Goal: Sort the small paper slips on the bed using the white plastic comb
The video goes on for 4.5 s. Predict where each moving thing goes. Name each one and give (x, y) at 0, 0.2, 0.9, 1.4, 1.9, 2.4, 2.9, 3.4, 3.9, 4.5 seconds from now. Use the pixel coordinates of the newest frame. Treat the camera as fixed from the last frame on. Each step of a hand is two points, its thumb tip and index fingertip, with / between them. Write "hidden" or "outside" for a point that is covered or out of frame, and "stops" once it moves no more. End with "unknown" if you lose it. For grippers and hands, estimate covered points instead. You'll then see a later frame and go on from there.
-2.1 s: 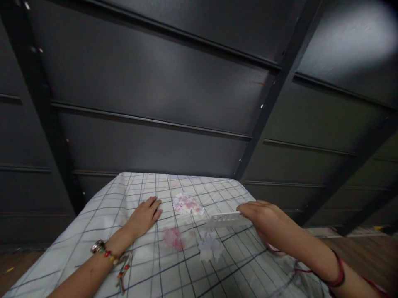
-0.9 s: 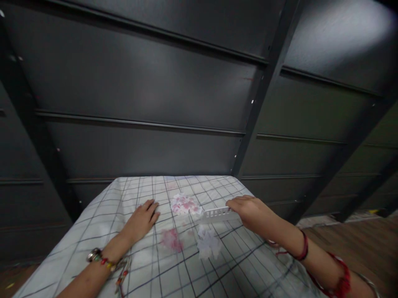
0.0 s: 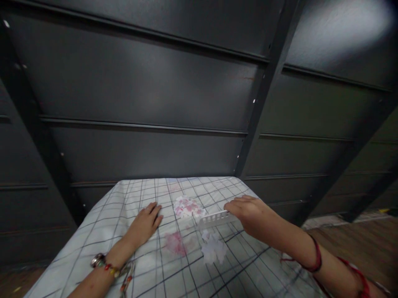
white plastic comb: (215, 219) (211, 225) (204, 220) (204, 209) (208, 217) (220, 212) (216, 213) (211, 216) (216, 211) (217, 211)
right hand: (244, 214)/(230, 220) (242, 218)/(229, 224) (234, 214)/(220, 220) (228, 208)/(217, 213) (237, 216)/(224, 220) (247, 212)/(234, 214) (247, 215)/(231, 218) (239, 216)/(226, 220) (244, 213)/(228, 211) (245, 213)/(229, 211)

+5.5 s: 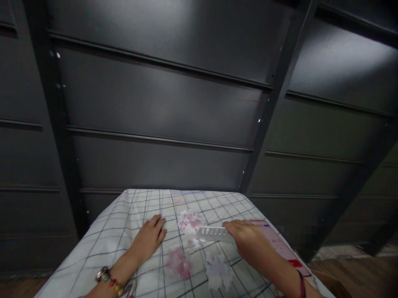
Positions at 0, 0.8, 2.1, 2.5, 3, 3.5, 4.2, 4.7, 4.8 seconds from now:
white plastic comb: (213, 233) (211, 238) (220, 235) (220, 235) (233, 234) (231, 235) (218, 240) (233, 234) (230, 234)
right hand: (243, 235)/(225, 234) (240, 241)/(227, 246) (250, 236)/(233, 238) (251, 235)/(234, 236) (263, 234)/(244, 231) (261, 237)/(241, 235) (249, 240)/(233, 243) (265, 234)/(247, 235) (263, 234)/(246, 236)

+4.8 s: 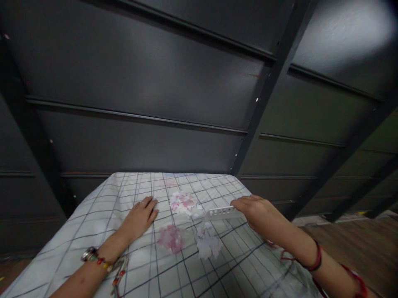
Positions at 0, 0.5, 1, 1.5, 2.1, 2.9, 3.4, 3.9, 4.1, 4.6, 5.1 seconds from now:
white plastic comb: (221, 213) (219, 211) (208, 218) (212, 215) (221, 215) (211, 213) (211, 214) (210, 214) (223, 215) (220, 215) (220, 217)
right hand: (252, 211)/(236, 214) (250, 211)/(234, 213) (243, 220)/(225, 221) (241, 212)/(227, 216) (244, 208)/(228, 211) (238, 207)/(223, 209) (240, 207)/(224, 209) (238, 206)/(224, 210) (246, 208)/(232, 214) (242, 206)/(231, 212) (242, 206)/(233, 212)

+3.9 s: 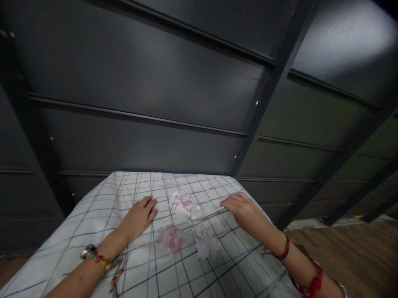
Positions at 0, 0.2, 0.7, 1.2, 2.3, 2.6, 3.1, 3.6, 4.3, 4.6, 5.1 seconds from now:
white plastic comb: (209, 214) (221, 215) (218, 215) (218, 218) (214, 219) (216, 213) (215, 213) (218, 219) (222, 221) stops
right hand: (236, 207)/(222, 210) (244, 209)/(230, 215) (240, 207)/(229, 212) (240, 207)/(231, 212) (232, 208)/(228, 216) (239, 203)/(231, 208) (240, 206)/(230, 213) (239, 207)/(231, 213) (247, 214)/(234, 219) stops

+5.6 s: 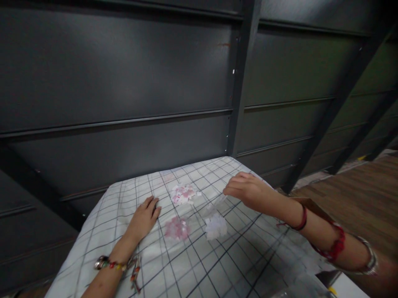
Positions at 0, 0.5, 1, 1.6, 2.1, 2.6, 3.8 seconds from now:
white plastic comb: (215, 203) (210, 200) (200, 206) (197, 207) (202, 205) (203, 205) (205, 189)
right hand: (236, 191)/(228, 198) (232, 187)/(224, 194) (224, 194)/(218, 202) (226, 196)/(215, 203) (229, 194)/(216, 200) (228, 191)/(218, 200) (222, 177)/(210, 181)

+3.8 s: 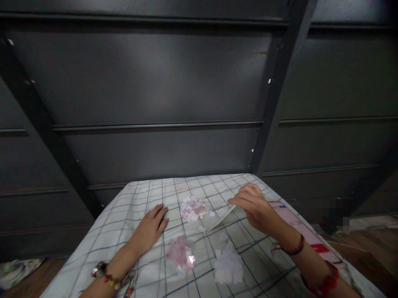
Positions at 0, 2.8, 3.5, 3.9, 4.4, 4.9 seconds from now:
white plastic comb: (220, 217) (242, 266) (231, 241) (223, 230) (228, 243) (221, 203)
right hand: (244, 204)/(227, 206) outside (247, 255)/(237, 252) (251, 218)/(236, 219) (258, 227)/(243, 234) (244, 202)/(223, 193)

